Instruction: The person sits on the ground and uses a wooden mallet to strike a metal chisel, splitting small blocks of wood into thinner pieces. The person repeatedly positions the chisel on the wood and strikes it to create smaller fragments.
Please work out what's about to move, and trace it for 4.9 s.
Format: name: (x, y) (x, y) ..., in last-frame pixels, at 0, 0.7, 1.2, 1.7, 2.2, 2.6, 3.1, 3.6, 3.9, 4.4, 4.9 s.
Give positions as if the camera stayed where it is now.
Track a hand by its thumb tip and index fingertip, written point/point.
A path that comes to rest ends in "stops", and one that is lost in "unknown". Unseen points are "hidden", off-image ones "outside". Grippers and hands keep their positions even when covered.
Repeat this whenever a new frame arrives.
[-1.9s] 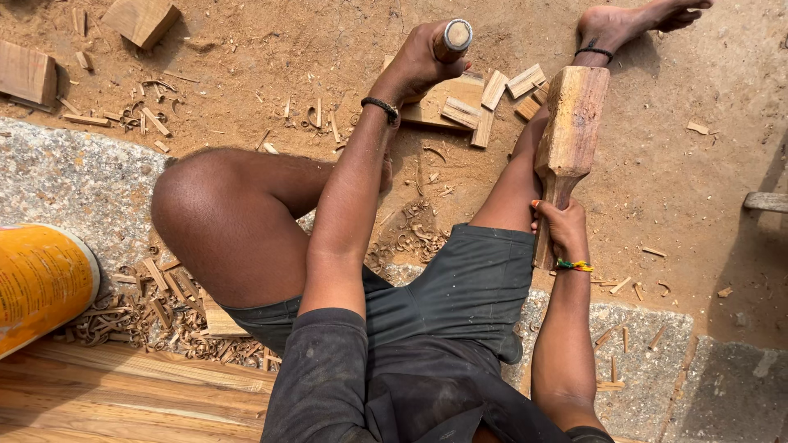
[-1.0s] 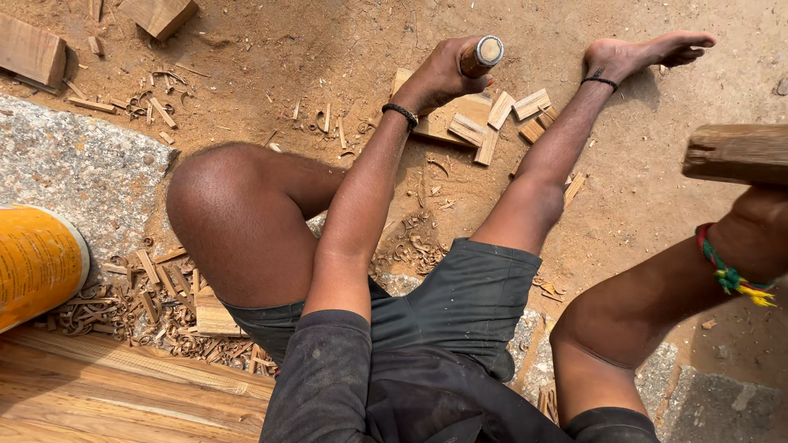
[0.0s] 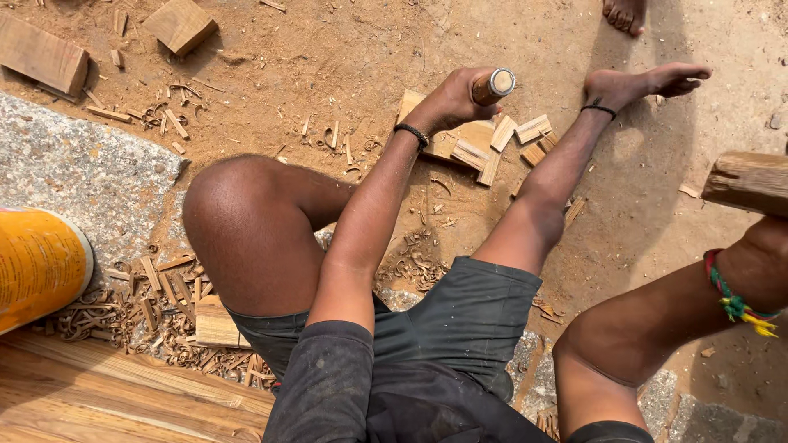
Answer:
wooden mallet: (603, 100) (659, 91) (722, 109) (556, 148) (742, 255) (745, 249) (746, 247) (734, 185) (727, 148) (702, 115) (771, 136)
chisel with metal-ringed wooden handle: (494, 86) (481, 82) (486, 91) (461, 103) (482, 80) (506, 86) (478, 70) (491, 79) (492, 85) (484, 76) (478, 83)
left hand: (498, 115)/(497, 97) (494, 114)/(497, 88) (494, 120)/(492, 102) (476, 128)/(473, 112) (505, 108)/(494, 85) (511, 114)/(512, 87) (492, 101)/(490, 74) (498, 110)/(501, 84) (502, 106)/(497, 83) (493, 111)/(495, 85) (488, 110)/(488, 90)

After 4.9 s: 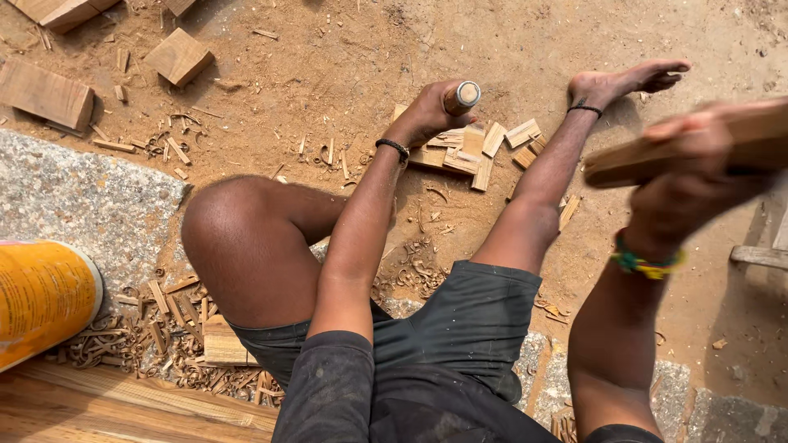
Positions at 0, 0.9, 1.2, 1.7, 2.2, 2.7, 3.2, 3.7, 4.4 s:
wooden mallet: (739, 141) (563, 177) (578, 190) (576, 188) (578, 182) (577, 180) (574, 177) (610, 161) hidden
chisel with metal-ringed wooden handle: (463, 97) (456, 78) (457, 79) (456, 86) (460, 93) (444, 75) (456, 86) stops
left hand: (474, 122)/(474, 103) (476, 115)/(467, 99) (481, 108)/(468, 82) (478, 107)/(466, 90) (475, 115)/(469, 92) (464, 105)/(458, 83) (469, 114)/(469, 83) (467, 116)/(468, 80) (472, 113)/(473, 76)
right hand: (631, 159)/(663, 156) (527, 238)/(537, 242) (536, 240)/(538, 242) (536, 237)/(540, 240) (538, 233)/(541, 237) (538, 230)/(542, 234) (536, 229)/(541, 232) (545, 224)/(562, 217) unknown

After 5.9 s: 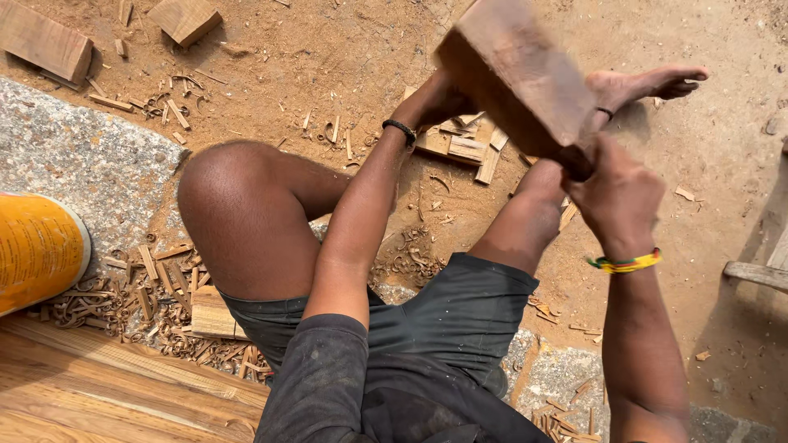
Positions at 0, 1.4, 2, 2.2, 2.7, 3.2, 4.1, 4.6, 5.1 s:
wooden mallet: (523, 89) (559, 184) (574, 200) (573, 198) (574, 197) (578, 192) (565, 181) (665, 167) hidden
chisel with metal-ringed wooden handle: hidden (446, 116) (476, 76) (475, 81) (457, 77) (459, 78) (462, 77) (470, 77) (471, 82)
left hand: (477, 112)/(478, 93) (464, 134)/(466, 108) (488, 107)/(488, 79) (483, 108)/(488, 76) (474, 111)/(475, 78) (474, 107)/(473, 79) (479, 105)/(477, 75) (481, 103)/(481, 61) (482, 110)/(483, 76)
right hand: (574, 161)/(605, 142) (531, 246)/(548, 240) (536, 246)/(536, 250) (536, 244)/(536, 247) (539, 242)/(539, 246) (542, 238)/(542, 242) (530, 236)/(537, 240) (569, 215)/(582, 211) unknown

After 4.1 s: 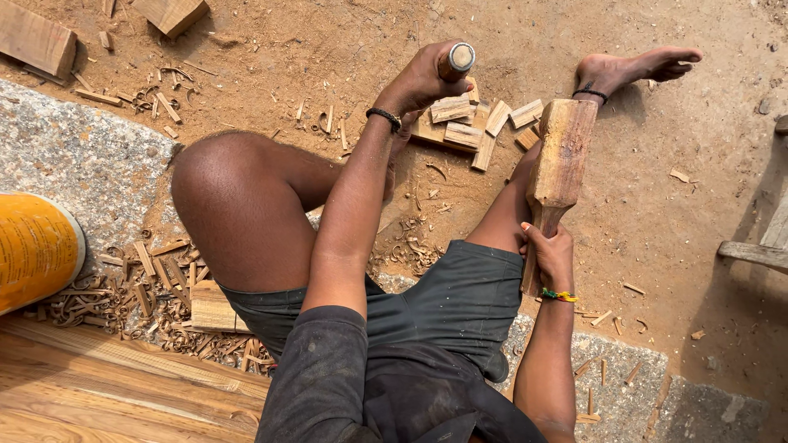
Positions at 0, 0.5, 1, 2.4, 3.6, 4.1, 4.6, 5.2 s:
wooden mallet: (560, 169) (662, 152) hidden (499, 58) (565, 176) (564, 175) stops
chisel with metal-ringed wooden handle: (456, 62) (464, 62) (465, 67) (444, 87) (444, 81) (451, 52) (450, 55) (438, 58)
left hand: (473, 91)/(471, 60) (475, 89)/(474, 46) (476, 96)/(477, 61) (459, 108)/(458, 85) (458, 104)/(456, 82) (469, 78)/(463, 56) (462, 80)/(463, 53) (455, 87)/(451, 59)
right hand: (525, 225)/(533, 228) (565, 203)/(578, 198) unknown

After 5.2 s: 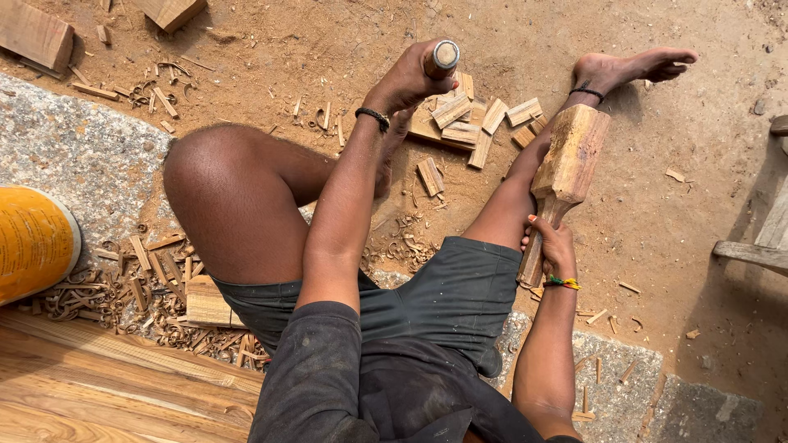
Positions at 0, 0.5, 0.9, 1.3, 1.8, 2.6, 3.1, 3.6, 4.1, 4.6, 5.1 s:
wooden mallet: (568, 170) (671, 146) (691, 206) (586, 141) (491, 82) (469, 75) (485, 86) (601, 75) (449, 98) (535, 145) (557, 162)
chisel with metal-ringed wooden handle: (441, 59) (446, 56) (441, 52) (448, 59) hidden hidden (435, 70) (435, 67) (436, 68) (437, 70) (445, 37)
left hand: (458, 87)/(454, 60) (462, 87)/(459, 52) (459, 86)/(457, 53) (464, 89)/(465, 50) (460, 98)/(459, 85) (454, 95)/(456, 66) (452, 94)/(447, 57) (455, 92)/(449, 68) (421, 106)/(423, 101) (453, 98)/(447, 81) (470, 63)/(459, 48)
right hand: (532, 218)/(534, 222) (571, 204)/(586, 200) (745, 191)/(752, 182) (754, 193)/(781, 182) (523, 169)/(552, 143) (505, 159)/(529, 127) (488, 178)/(509, 155) (538, 159)/(564, 146) (501, 139)/(521, 127) (516, 213)/(536, 204) (527, 217)/(530, 221)

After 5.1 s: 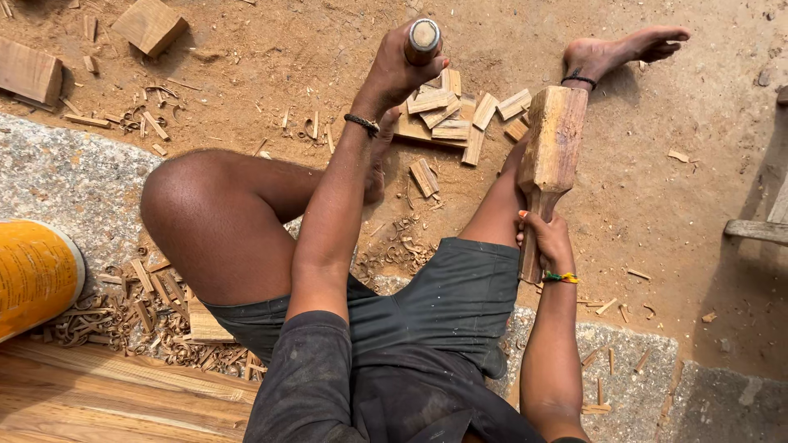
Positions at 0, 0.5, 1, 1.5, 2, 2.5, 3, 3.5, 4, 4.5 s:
wooden mallet: (550, 156) (564, 157) (563, 154) (546, 141) (651, 97) (687, 127) (483, 55) (552, 42) (523, 44) (462, 103)
chisel with metal-ringed wooden handle: (422, 41) (434, 51) (420, 50) (430, 51) (440, 56) (438, 57) (421, 60) (428, 61) (419, 76) hidden
left hand: (450, 66)/(437, 51) (453, 77)/(446, 48) (442, 85)/(438, 57) (445, 86)/(444, 51) (452, 90)/(456, 56) (449, 91)/(453, 54) (438, 88)/(442, 63) (439, 91)/(442, 61) (436, 106)/(436, 83) (432, 129)/(433, 115)
right hand: (523, 215)/(527, 218) (533, 208)/(534, 211) (530, 206)/(533, 211) (514, 208)/(529, 205) (552, 169)/(576, 157) (753, 125)/(723, 120) (506, 148)/(537, 135) (528, 126)/(562, 101) (527, 142)/(569, 117) (515, 184)/(542, 161)

